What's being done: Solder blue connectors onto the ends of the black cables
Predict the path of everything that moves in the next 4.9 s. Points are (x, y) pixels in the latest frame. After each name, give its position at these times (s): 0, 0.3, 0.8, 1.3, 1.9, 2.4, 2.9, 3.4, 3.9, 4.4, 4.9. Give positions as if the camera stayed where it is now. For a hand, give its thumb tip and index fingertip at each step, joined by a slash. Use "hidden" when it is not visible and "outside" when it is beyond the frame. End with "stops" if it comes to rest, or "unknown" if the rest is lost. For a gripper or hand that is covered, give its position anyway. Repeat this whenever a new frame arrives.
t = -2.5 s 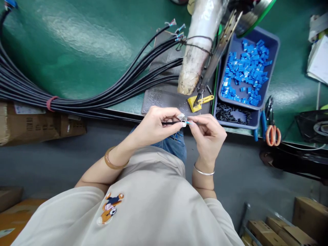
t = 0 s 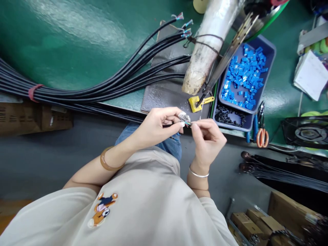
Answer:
black cable: (169, 124) (169, 126) (170, 121) (172, 121) (171, 122) (171, 124) (169, 124) (167, 132) (169, 118) (173, 113) (175, 112)
blue connector: hidden hidden hidden hidden hidden hidden hidden hidden hidden (214, 115) (196, 112)
thin silver solder wire: (202, 109) (243, 89) (237, 81) (206, 106) (204, 106) (219, 96) (233, 86) (246, 77) (232, 77) (210, 103) (207, 104)
left hand: (184, 127)/(185, 126) (187, 135)/(183, 136) (187, 125)/(187, 126) (189, 122)/(186, 125) (187, 123)/(185, 125) (180, 127)/(184, 122) (182, 130)/(186, 122) (178, 145)/(180, 145) (189, 123)/(186, 123) (190, 119)/(184, 121) (192, 116)/(187, 121)
right hand: (196, 124)/(194, 127) (240, 120)/(237, 121) (231, 116)/(230, 117) (200, 122)/(201, 121) (193, 120)/(191, 121) (188, 123)/(187, 125) (186, 125)/(188, 127) (246, 113)/(250, 117) (241, 90)/(243, 95) (218, 116)/(219, 118) (202, 122)/(203, 122)

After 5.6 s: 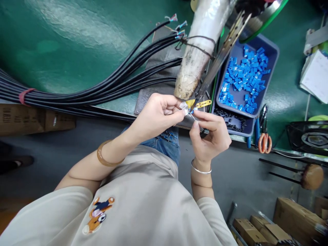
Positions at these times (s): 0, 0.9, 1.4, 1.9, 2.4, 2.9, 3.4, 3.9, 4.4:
thin silver solder wire: (196, 120) (195, 120) (194, 119) (195, 120) (199, 112) stops

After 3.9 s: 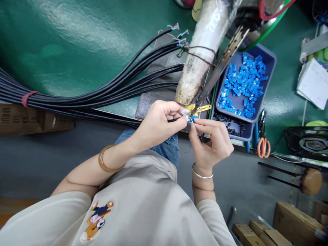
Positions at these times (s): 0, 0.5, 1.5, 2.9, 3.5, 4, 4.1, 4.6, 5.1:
black cable: (172, 120) (171, 120) (169, 124) (165, 130) (165, 131) (165, 131) (165, 131) (168, 133) (164, 126)
blue connector: (194, 119) (192, 120) (191, 124) (187, 132) (188, 131) (188, 132) (187, 130) (191, 127) (189, 126)
thin silver solder wire: (200, 116) (201, 116) (201, 116) (200, 120) (201, 121) (202, 121) (203, 122) (197, 127) (190, 133)
left hand: (186, 121)/(185, 125) (185, 121)/(183, 126) (184, 128)/(183, 127) (179, 135)/(174, 139) (178, 134)/(175, 138) (178, 134)/(173, 139) (179, 133)/(175, 137) (178, 134)/(182, 132) (180, 129)/(177, 134)
right hand: (192, 125)/(193, 128) (190, 127)/(191, 132) (194, 130)/(195, 134) (190, 135)/(186, 129) (190, 137)/(187, 130) (188, 136)/(185, 128) (188, 137)/(186, 128) (184, 133)/(185, 136) (194, 136)/(197, 135)

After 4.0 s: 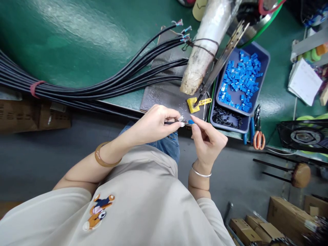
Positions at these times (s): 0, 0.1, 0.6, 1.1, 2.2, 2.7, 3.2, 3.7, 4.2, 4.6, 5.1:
black cable: (169, 122) (169, 122) (172, 123) (168, 116) (173, 108) (175, 106) (175, 106) (175, 110) (175, 111) (176, 107) (175, 108)
blue connector: (191, 122) (190, 121) (194, 117) (193, 116) (196, 107) (198, 107) (198, 107) (196, 109) (195, 109) (197, 107) (194, 109)
thin silver solder wire: (204, 111) (206, 112) (200, 117) (194, 122) (196, 114) stops
left hand: (182, 124)/(177, 129) (182, 123)/(178, 128) (183, 123)/(186, 122) (184, 119)/(180, 124) (189, 109)/(185, 116) (191, 108)/(189, 116) (191, 108)/(185, 116) (189, 111)/(185, 118) (188, 112)/(187, 118) (188, 111)/(183, 117) (187, 113)/(183, 117)
right hand: (191, 126)/(188, 118) (191, 127)/(189, 118) (187, 123)/(188, 126) (197, 125)/(200, 123) (196, 118)/(198, 119) (197, 119)/(198, 120) (197, 117)/(198, 118) (195, 118)/(197, 118) (195, 116)/(195, 117) (196, 115)/(197, 115) (194, 117)/(196, 120)

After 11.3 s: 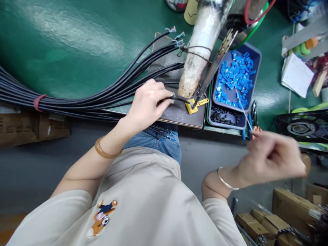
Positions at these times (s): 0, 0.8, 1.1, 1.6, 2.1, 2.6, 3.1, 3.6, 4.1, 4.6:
black cable: (169, 98) (165, 119) (169, 121) (172, 124) (171, 127) (169, 126) (171, 126) stops
thin silver solder wire: (244, 111) (229, 77) (230, 83) (199, 109) (198, 112) (197, 118) (204, 113) (200, 105) stops
left hand: (173, 100)/(174, 99) (180, 123)/(178, 117) (183, 122)/(180, 125) (187, 124)/(184, 122) (185, 127)/(182, 125) (183, 124)/(178, 124) (187, 128)/(183, 129) (187, 129)/(186, 127) (188, 128)/(184, 129) (190, 124)/(186, 126)
right hand: (266, 136)/(250, 132) (235, 115)/(233, 114) (240, 115)/(239, 117) (194, 124)/(193, 122) (191, 123)/(191, 124) (188, 126)/(186, 127) (194, 128)/(192, 127) (195, 125)/(196, 129) (192, 125)/(192, 126) (195, 123)/(196, 125)

